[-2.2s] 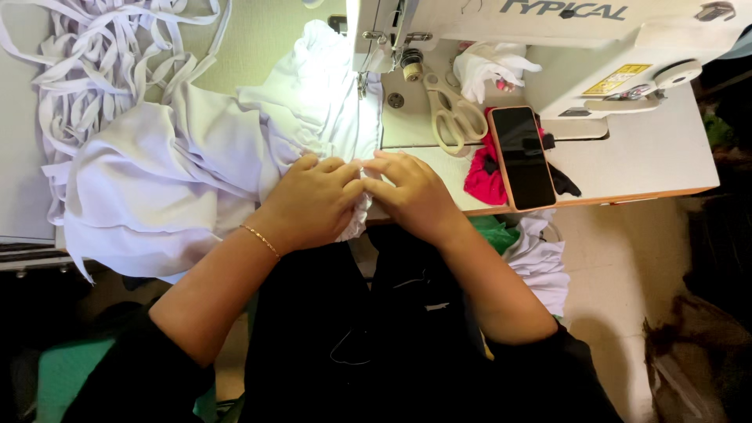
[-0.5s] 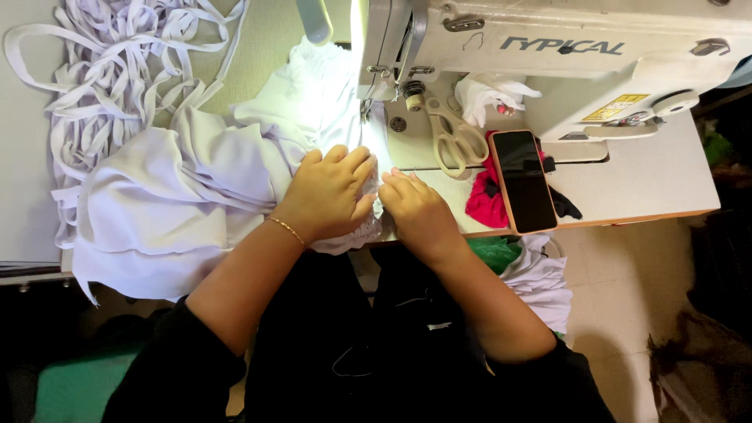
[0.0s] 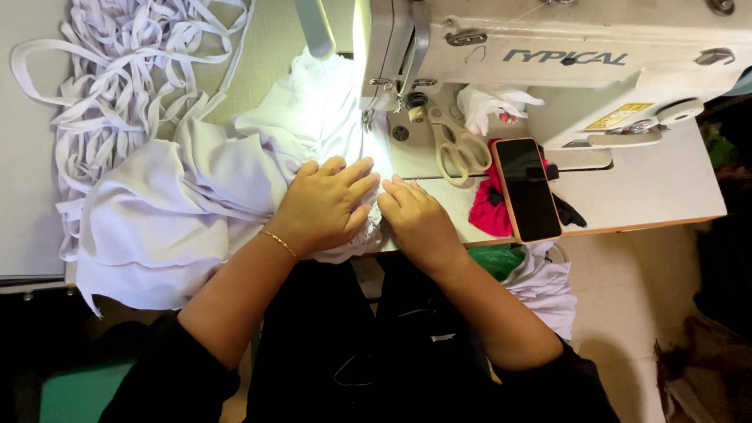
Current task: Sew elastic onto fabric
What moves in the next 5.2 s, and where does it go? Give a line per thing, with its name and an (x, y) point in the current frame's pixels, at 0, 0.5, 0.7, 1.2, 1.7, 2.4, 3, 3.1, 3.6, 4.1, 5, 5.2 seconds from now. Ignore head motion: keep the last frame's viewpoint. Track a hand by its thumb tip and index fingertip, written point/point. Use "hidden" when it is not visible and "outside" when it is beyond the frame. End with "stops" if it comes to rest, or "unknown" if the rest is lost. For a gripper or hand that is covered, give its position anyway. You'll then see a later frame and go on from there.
white fabric garment with gathered elastic edge: (241, 188) (242, 177) (236, 177) (234, 171) (228, 168) (233, 157) (237, 168) stops
left hand: (368, 208)/(378, 174) (358, 180)/(367, 159) (358, 174)/(366, 158) (355, 170)/(365, 152) (361, 171)/(367, 153) (361, 150)/(362, 141) (376, 148)/(355, 123) (376, 149)/(355, 122) (379, 152)/(357, 120) (379, 154)/(357, 119) (377, 151)/(357, 109) (378, 152)/(358, 125)
right hand: (385, 205)/(384, 204) (384, 178)/(384, 181) (384, 169)/(383, 175) (384, 160)/(375, 160) (387, 161)/(375, 160) (385, 150)/(382, 143) (565, 166)/(570, 156) (560, 171)/(560, 168) (527, 173)/(548, 148) (582, 164)/(611, 140) (439, 181)/(429, 163) (391, 175)/(379, 159)

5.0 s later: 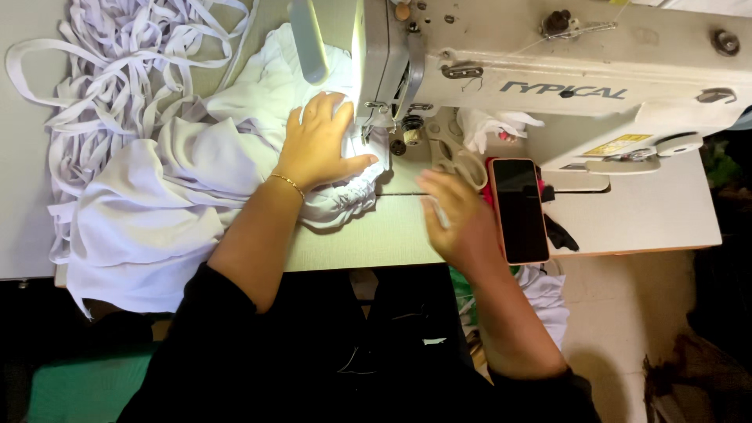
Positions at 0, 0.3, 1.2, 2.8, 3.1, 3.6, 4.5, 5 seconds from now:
left hand: (372, 160)/(354, 116) (373, 161)/(355, 132) (377, 168)/(352, 135) (373, 150)/(347, 119) (370, 150)/(353, 111) (373, 149)/(354, 108) (373, 155)/(356, 111) (367, 191)/(341, 172)
right hand: (431, 195)/(422, 178) (385, 185)/(374, 168) outside outside unknown

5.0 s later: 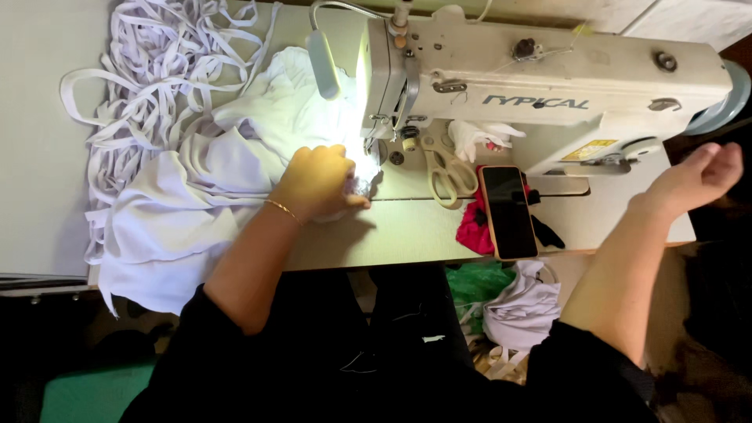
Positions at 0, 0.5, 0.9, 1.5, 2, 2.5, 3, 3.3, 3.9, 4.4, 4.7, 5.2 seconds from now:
white fabric garment with gathered elastic edge: (241, 182) (240, 195) (267, 207) (310, 239) (307, 258) (295, 240) (299, 230) (300, 255) (296, 273) (293, 276) (302, 253) (303, 263)
left hand: (362, 199)/(337, 183) (330, 210)/(322, 213) (319, 268)/(291, 271) (300, 295)/(261, 306) (261, 299)/(227, 337) (320, 209)/(321, 198) (310, 256)/(308, 253) (280, 363)/(282, 352) (253, 314)/(204, 351) (266, 316)/(246, 287) (314, 328)/(310, 320) (279, 347)/(260, 354)
right hand: (715, 151)/(728, 148) (372, 189)/(370, 184) (382, 216)/(391, 204) (369, 254)/(375, 222) (368, 188)/(359, 191) (368, 187)/(363, 190) (366, 204)/(365, 193) (357, 184)/(372, 198) (376, 233)/(387, 234) (343, 262)/(364, 255) (346, 280)/(339, 269) (347, 278)/(369, 262)

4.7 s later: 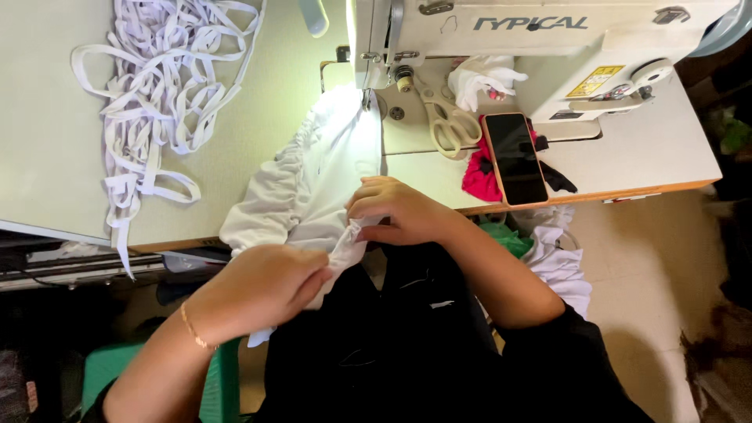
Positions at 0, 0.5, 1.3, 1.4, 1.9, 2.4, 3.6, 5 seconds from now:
white fabric garment with gathered elastic edge: (308, 206) (309, 213) (321, 234) (326, 242) (369, 318) (359, 264) (359, 237) (327, 266)
left hand: (322, 277)/(318, 271) (288, 293)/(271, 300) (343, 365)/(309, 350) (376, 386)/(330, 365) (360, 191)/(343, 206) (357, 270)/(353, 277) (403, 312)/(410, 266) unknown
right hand: (352, 232)/(345, 222) (352, 228)/(374, 213) (389, 331)/(373, 285) (372, 377)/(355, 333) outside (418, 405)/(443, 350) (417, 318)/(430, 280) (396, 192)/(378, 184)

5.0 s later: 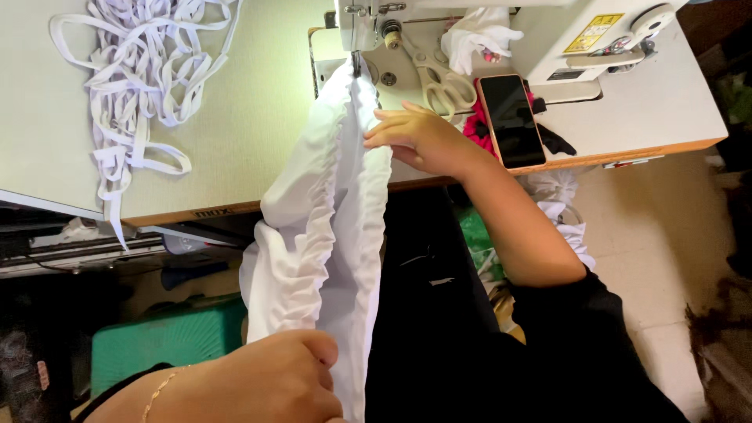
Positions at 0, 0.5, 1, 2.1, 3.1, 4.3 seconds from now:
white fabric garment with gathered elastic edge: (320, 235) (305, 226) (317, 233) (326, 229) (331, 252) (329, 182)
right hand: (386, 158)/(367, 150) (365, 139)/(365, 139) (382, 219)/(366, 208) (375, 242)/(350, 246) (385, 270)/(360, 268) (382, 240)/(369, 229)

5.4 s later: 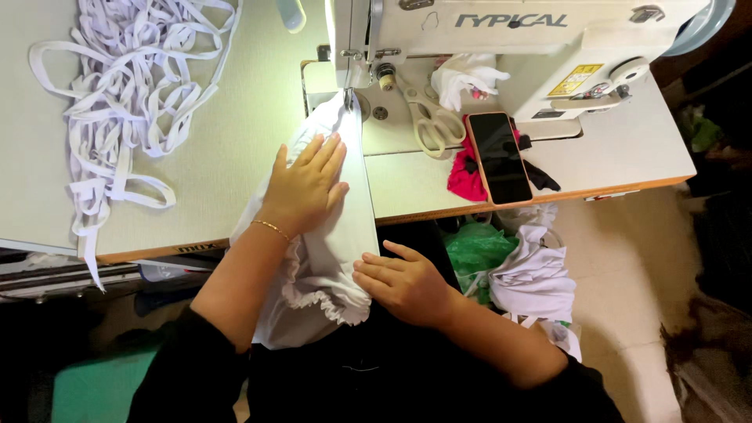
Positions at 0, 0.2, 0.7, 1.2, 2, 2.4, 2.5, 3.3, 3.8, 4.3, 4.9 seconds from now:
white fabric garment with gathered elastic edge: (317, 223) (317, 226) (314, 226) (314, 221) (314, 191) (314, 185) (315, 182) (299, 192) (311, 199) (307, 205) (304, 199)
left hand: (348, 184)/(345, 148) (347, 186)/(344, 149) (344, 182)/(354, 149) (346, 197)/(338, 159) (334, 150)/(329, 116) (329, 128)/(319, 93) (329, 124)/(317, 88) (349, 247)/(352, 251) (348, 194)/(338, 159) (351, 183)/(340, 146) (344, 184)/(339, 147)
right hand: (363, 289)/(356, 278) (364, 289)/(356, 278) (363, 266)/(354, 257) (367, 266)/(358, 255) (370, 212)/(355, 201) (369, 191)/(352, 177) (373, 188)/(353, 171) (366, 182)/(346, 163) (381, 261)/(370, 258) (379, 264)/(369, 260) (380, 250)/(370, 244)

